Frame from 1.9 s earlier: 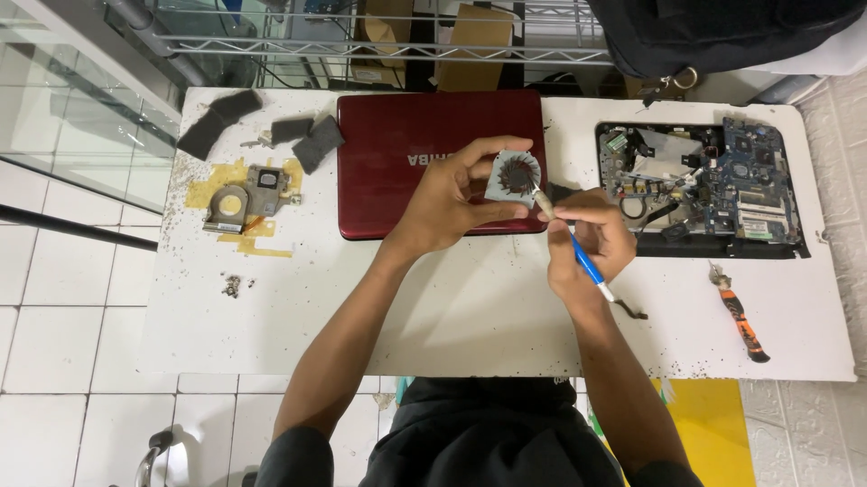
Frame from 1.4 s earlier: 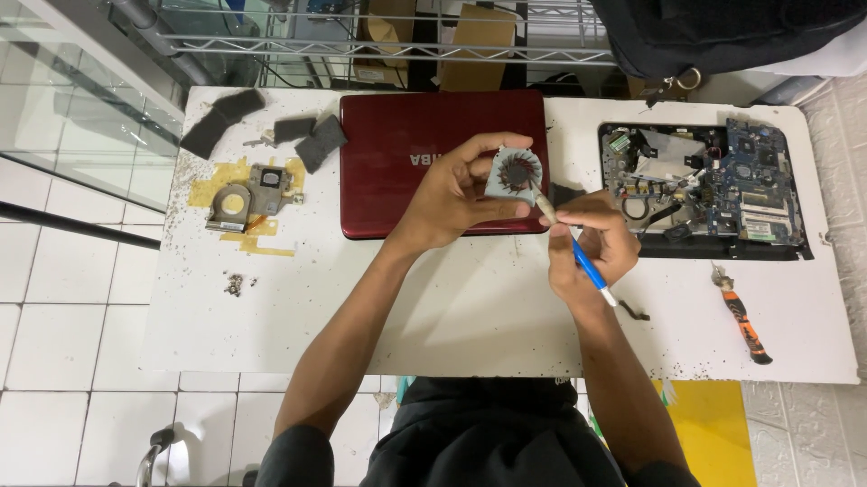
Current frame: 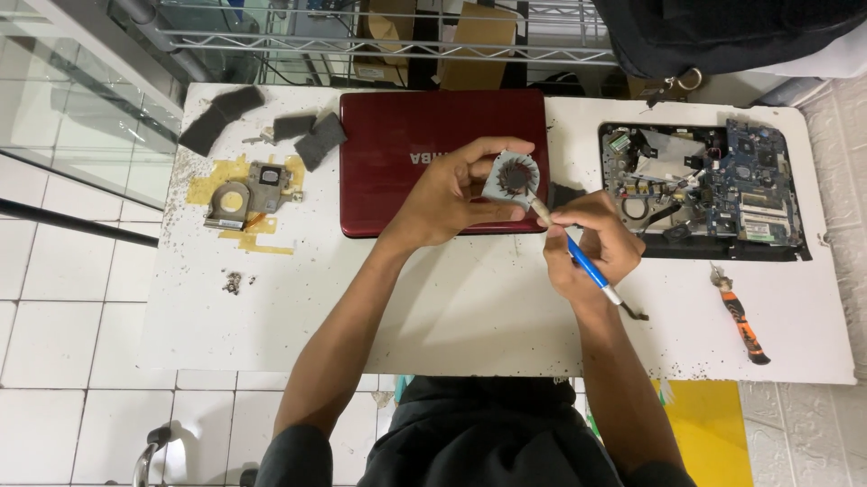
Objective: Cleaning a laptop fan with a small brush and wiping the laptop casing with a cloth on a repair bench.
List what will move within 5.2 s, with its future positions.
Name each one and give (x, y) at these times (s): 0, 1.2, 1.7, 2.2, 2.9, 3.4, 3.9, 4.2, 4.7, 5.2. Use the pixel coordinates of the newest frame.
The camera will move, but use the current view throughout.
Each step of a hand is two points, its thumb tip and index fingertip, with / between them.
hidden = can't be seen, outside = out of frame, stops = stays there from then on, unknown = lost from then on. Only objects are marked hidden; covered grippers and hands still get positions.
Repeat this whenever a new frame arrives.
small laptop fan on a silver plate: (513, 177) (513, 175) (521, 173) (527, 172) (525, 165) (527, 163) (528, 162) (528, 173) (506, 193) (512, 204)
small blue-handled brush: (573, 248) (575, 244) (573, 245) (580, 246) (583, 243) (577, 243) (579, 244) (600, 249) (605, 240) (581, 236)
left hand: (523, 221)/(529, 148) (522, 220)/(527, 144) (519, 212)/(528, 141) (533, 229)/(531, 141) (533, 220)/(522, 139) (536, 216)/(519, 140) (536, 212)/(517, 139) (531, 218)/(530, 140) (498, 211)/(542, 152) (486, 204)/(521, 176)
right hand: (549, 219)/(551, 220) (552, 218)/(554, 220) (551, 217)/(554, 221) (557, 215)/(561, 217) (563, 211)/(565, 213) (559, 210)/(557, 212) (557, 212)/(559, 212) (579, 213)/(580, 217) (584, 205)/(592, 198) (552, 209)/(569, 203)

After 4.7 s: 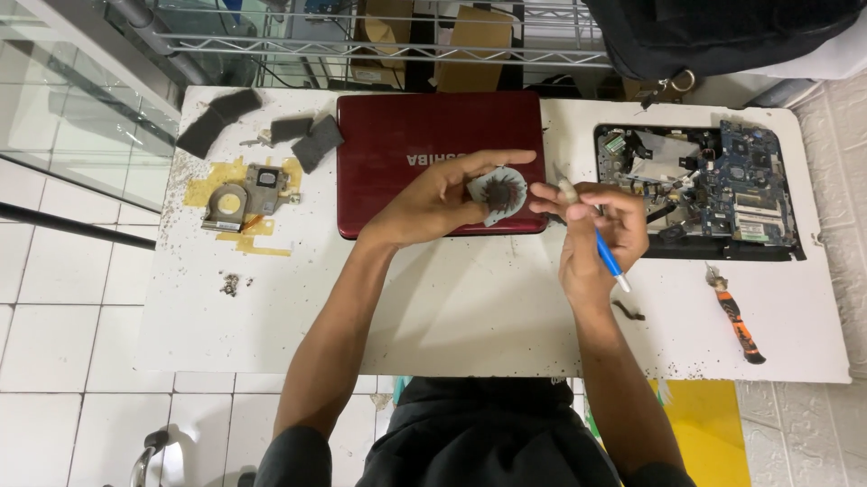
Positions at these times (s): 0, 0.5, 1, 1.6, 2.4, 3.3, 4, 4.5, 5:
small laptop fan on a silver plate: (499, 193) (505, 204) (505, 187) (506, 174) (522, 170) (522, 168) (520, 171) (511, 170) (517, 206)
small blue-handled brush: (597, 239) (574, 235) (573, 246) (552, 244) (571, 240) (571, 237) (567, 237) (601, 233) (591, 205)
left hand: (491, 211)/(534, 153) (479, 205)/(514, 177) (495, 162)/(507, 157) (485, 156)/(495, 147) (492, 168)/(500, 157) (493, 168)/(501, 157) (493, 167)/(502, 155) (484, 159)/(495, 144) (510, 175)/(518, 159)
right hand: (576, 205)/(584, 198) (545, 209)/(562, 203) (543, 220)/(553, 215) (519, 213)/(525, 205) (545, 207)/(548, 210) (547, 204)/(550, 198) (547, 205)/(550, 202) (590, 194)/(593, 184) (544, 195)/(552, 186)

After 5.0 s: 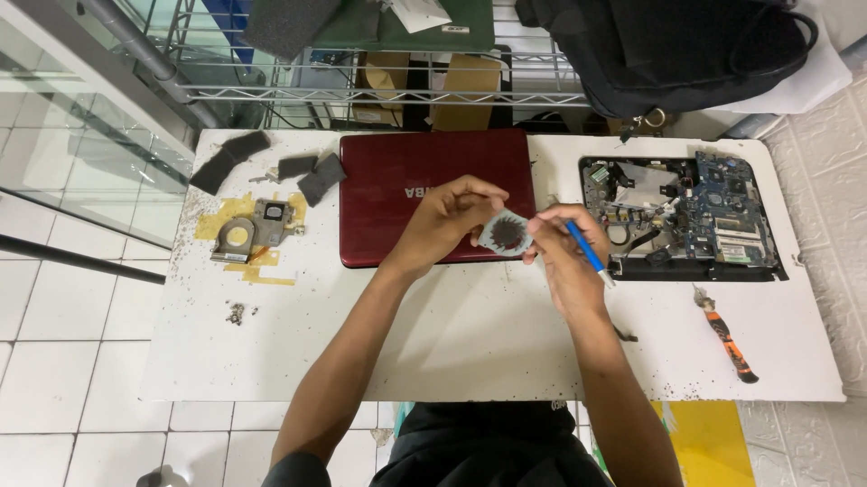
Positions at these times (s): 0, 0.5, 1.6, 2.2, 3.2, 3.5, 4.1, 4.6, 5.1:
small laptop fan on a silver plate: (507, 234) (525, 212) (508, 212) stops
small blue-handled brush: (574, 231) (593, 236) (571, 266) (570, 265) (561, 265) stops
left hand: (499, 206)/(505, 191) (509, 205)/(518, 182) (491, 196)/(506, 181) (485, 192)/(504, 184) stops
right hand: (531, 223)/(538, 215) (555, 214)/(567, 208) (541, 248)/(541, 246) (544, 248)/(538, 247) (536, 242)/(536, 240) stops

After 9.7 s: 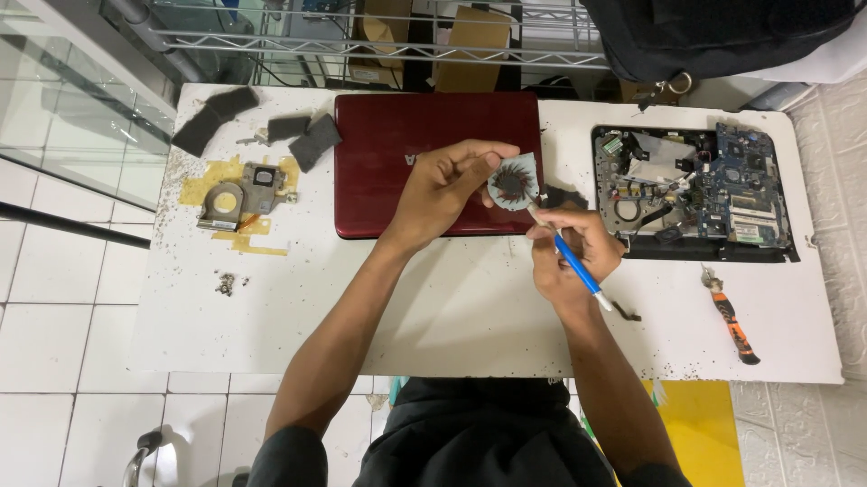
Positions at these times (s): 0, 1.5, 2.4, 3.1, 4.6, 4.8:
small laptop fan on a silver plate: (513, 183) (492, 131) (480, 128) (461, 115) (442, 116) (443, 116)
small blue-handled brush: (565, 249) (561, 285) (568, 293) stops
dark gray wiping cloth: (564, 198) (564, 198) (576, 206) (517, 193) (575, 229) (576, 246)
left hand: (494, 160)/(514, 151) (470, 140)/(479, 112) (461, 137)/(472, 111) (443, 127)/(450, 101) (424, 126)/(428, 103) (424, 127)/(430, 102)
right hand: (537, 225)/(538, 220) (553, 298)/(567, 320) (562, 204)/(561, 194) (514, 201)/(501, 186) (573, 229)/(566, 215) (574, 249)/(565, 233)

